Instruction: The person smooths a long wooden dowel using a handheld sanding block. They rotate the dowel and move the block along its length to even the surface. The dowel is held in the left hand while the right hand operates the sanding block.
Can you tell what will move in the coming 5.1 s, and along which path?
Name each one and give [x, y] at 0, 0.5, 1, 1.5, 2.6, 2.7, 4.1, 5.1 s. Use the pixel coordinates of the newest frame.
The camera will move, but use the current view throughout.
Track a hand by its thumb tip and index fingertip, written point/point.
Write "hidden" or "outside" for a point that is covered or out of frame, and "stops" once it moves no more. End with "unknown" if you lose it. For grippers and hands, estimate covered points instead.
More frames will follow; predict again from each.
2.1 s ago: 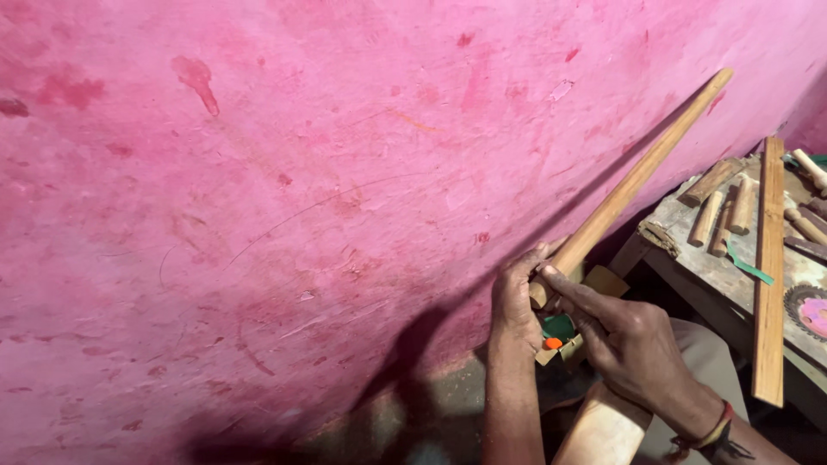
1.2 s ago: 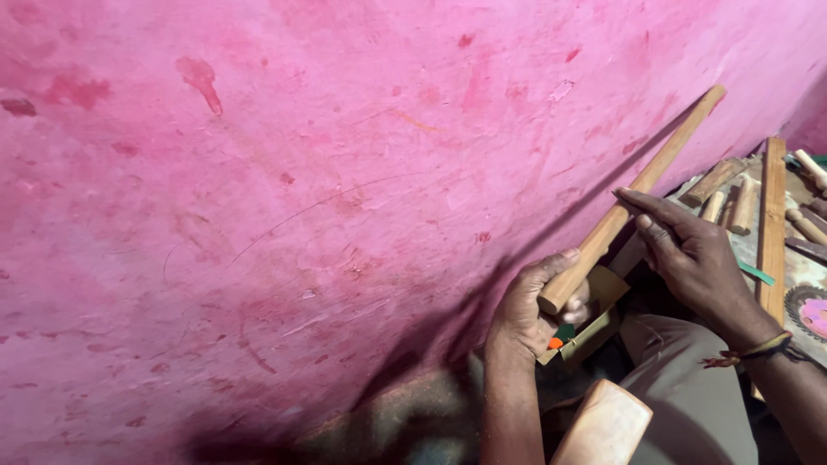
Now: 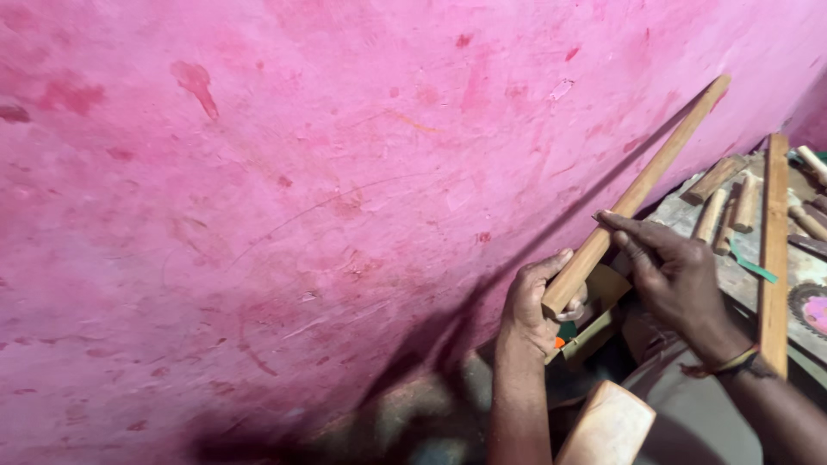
long wooden dowel: [636, 195] [630, 189] [624, 189] [625, 182] [626, 191] [619, 189] [628, 175] [459, 446]
small sanding block: [601, 218] [575, 249] [538, 284] [545, 278] [604, 203] [579, 234] [537, 279] [556, 239]
left hand: [565, 249]/[587, 259] [556, 248]/[573, 258] [547, 249]/[562, 256] [547, 252]/[564, 248] [552, 249]/[571, 258] [547, 248]/[564, 258] [541, 247]/[554, 251] [542, 225]/[564, 226]
right hand: [616, 242]/[600, 218] [593, 266]/[575, 242] [585, 305]/[552, 283] [579, 312]/[556, 281] [621, 229]/[606, 199] [604, 272]/[581, 247] [565, 312]/[544, 287] [569, 249]/[552, 240]

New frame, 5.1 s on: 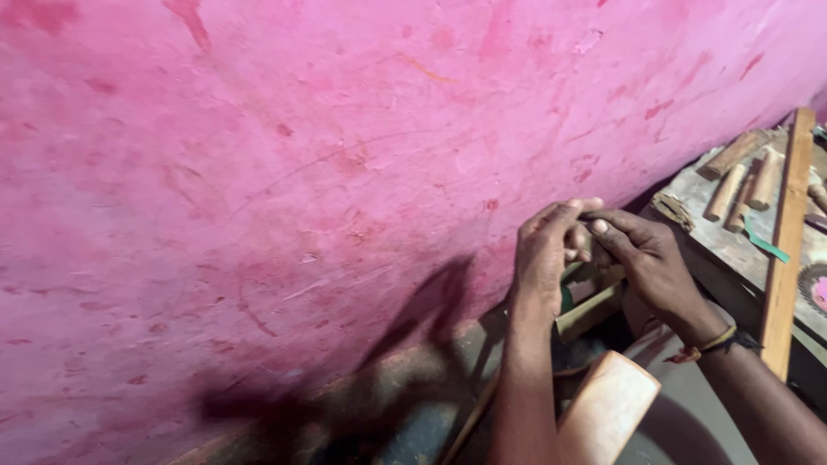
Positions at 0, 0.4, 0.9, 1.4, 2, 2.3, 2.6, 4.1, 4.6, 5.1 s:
long wooden dowel: [470, 421] [470, 421] [470, 421] [502, 353] [518, 318] [501, 356] hidden [611, 222] [637, 254] [628, 289]
small sanding block: [585, 218] [568, 217] [557, 216] [531, 208] [536, 249] hidden hidden hidden hidden hidden
left hand: [574, 203]/[597, 205] [550, 201]/[574, 199] [528, 198]/[557, 199] [514, 200]/[529, 195] [526, 348]/[517, 341] [525, 354]/[517, 346] [520, 364]/[511, 355] [639, 111]/[608, 104] [589, 250]/[605, 230] [634, 178]/[662, 182]
right hand: [599, 230]/[581, 220] [587, 227]/[569, 215] [577, 222]/[558, 212] [553, 209]/[532, 205] [552, 256]/[533, 248] [524, 320]/[498, 310] [473, 354]/[448, 351] [567, 277]/[564, 284] [629, 228]/[601, 253] [628, 242]/[615, 275]

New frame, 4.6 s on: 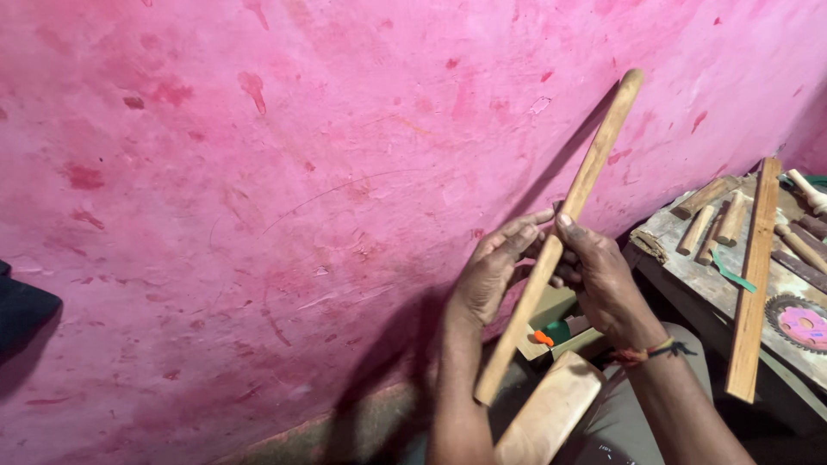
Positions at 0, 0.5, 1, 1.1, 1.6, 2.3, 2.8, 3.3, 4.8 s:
long wooden dowel: [558, 235] [553, 265] [532, 245] [530, 240] [531, 248] [527, 246] [527, 242] [538, 256] [534, 257]
small sanding block: hidden hidden [607, 221] [616, 208] [461, 319] [482, 307] [485, 277] [513, 250] [519, 262]
left hand: [529, 237]/[550, 224] [575, 180]/[603, 186] [560, 185]/[573, 164] [560, 183]/[575, 162] [557, 179]/[569, 161] [547, 178]/[567, 160] [546, 177]/[567, 162] [561, 185]/[570, 168] [554, 186]/[575, 195]
right hand: [564, 219]/[543, 242] [564, 232]/[554, 261] [622, 231]/[612, 235] [625, 226]/[618, 204] [493, 337]/[477, 311] [528, 322]/[501, 293] [517, 298]/[495, 269] [542, 279]/[519, 252] [556, 289]/[528, 261]

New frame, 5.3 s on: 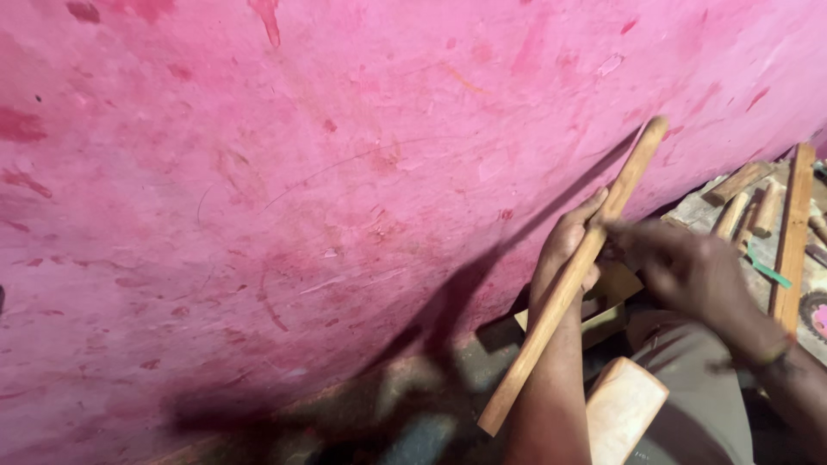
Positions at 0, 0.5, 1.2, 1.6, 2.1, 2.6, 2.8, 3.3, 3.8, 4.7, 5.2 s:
long wooden dowel: [574, 275] [571, 285] [566, 278] [567, 276] [570, 280] [570, 283] [574, 276] [568, 274] [631, 264] [582, 256] [576, 254]
small sanding block: [601, 226] [615, 199] [550, 291] [568, 262] [593, 219] [590, 240] [571, 258] [588, 224] [625, 252] [607, 192] [598, 211]
left hand: [600, 194]/[617, 204] [601, 197]/[614, 203] [595, 194]/[612, 185] [596, 193]/[612, 184] [597, 194]/[619, 203] [599, 195]/[614, 206] [603, 194]/[615, 211] [589, 190]/[607, 204] [654, 189]/[674, 197] [602, 187]/[617, 199] [603, 184]/[619, 195]
right hand: [622, 247]/[603, 220] [646, 226]/[629, 204] [610, 315]/[572, 285] [601, 289]/[577, 258] [615, 245]/[598, 222] [610, 264]/[584, 238] [624, 279]/[586, 257] [626, 251]/[595, 224] [651, 275]/[635, 247] [624, 203]/[613, 186] [616, 226]/[602, 199]

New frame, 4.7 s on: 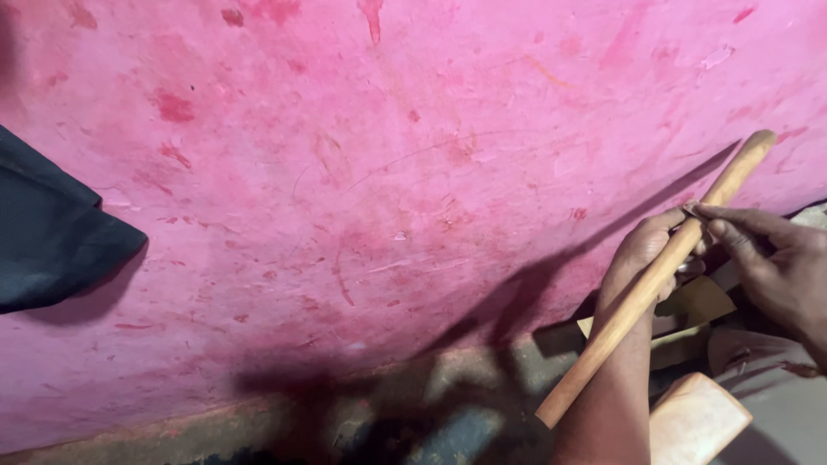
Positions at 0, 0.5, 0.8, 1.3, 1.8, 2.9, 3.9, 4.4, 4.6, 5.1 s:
long wooden dowel: [656, 276] [650, 273] [653, 269] [656, 277] [647, 287] [620, 289] [632, 297] [626, 301] stops
small sanding block: [693, 211] [680, 228] [699, 208] [717, 201] [706, 214] [633, 246] [688, 204] [679, 210] [624, 282] [628, 283]
left hand: [689, 206]/[705, 220] [689, 203]/[707, 216] [690, 198]/[706, 209] [702, 205]/[716, 218] [696, 208]/[715, 219] [652, 198]/[685, 207] [680, 204]/[696, 217] [676, 203]/[692, 218] [677, 202]/[693, 218] [679, 207]/[697, 224]
right hand: [712, 223]/[700, 205] [699, 246]/[687, 216] [714, 230]/[707, 209] [733, 215]/[724, 195] [718, 231]/[708, 207] [664, 269]/[653, 242] [706, 219]/[698, 198] [698, 229]/[688, 204] [661, 310]/[645, 277] [658, 307]/[647, 277]

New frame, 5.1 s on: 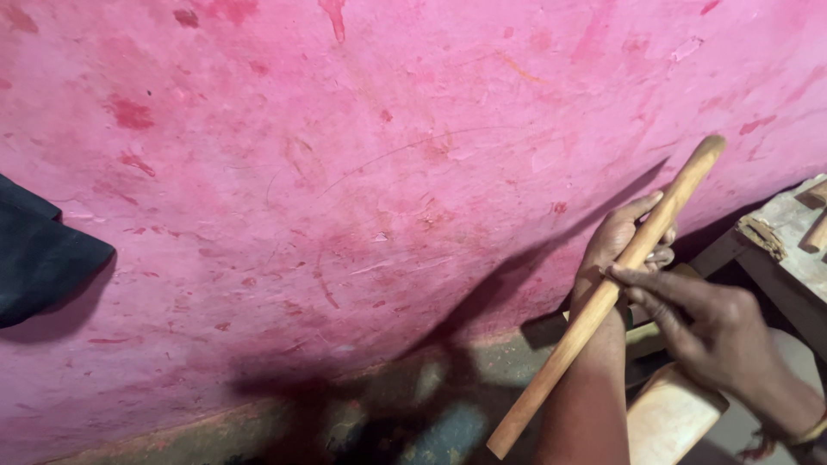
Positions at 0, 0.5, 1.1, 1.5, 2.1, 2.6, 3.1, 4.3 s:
small sanding block: [607, 273] [619, 268] [662, 208] [668, 218] [687, 195] [711, 192] [682, 211] [757, 152]
left hand: [657, 194]/[675, 210] [653, 194]/[671, 211] [656, 197]/[672, 212] [662, 197]/[680, 212] [664, 201]/[687, 201] [674, 204]/[699, 202] [674, 198]/[697, 199] [687, 197]/[714, 191]
right hand: [637, 296]/[626, 265] [648, 284]/[634, 258] [684, 231]/[670, 207] [692, 238]/[678, 213] [704, 215]/[693, 196] [736, 212]/[725, 190] [707, 234]/[698, 208] [777, 171]/[772, 149]

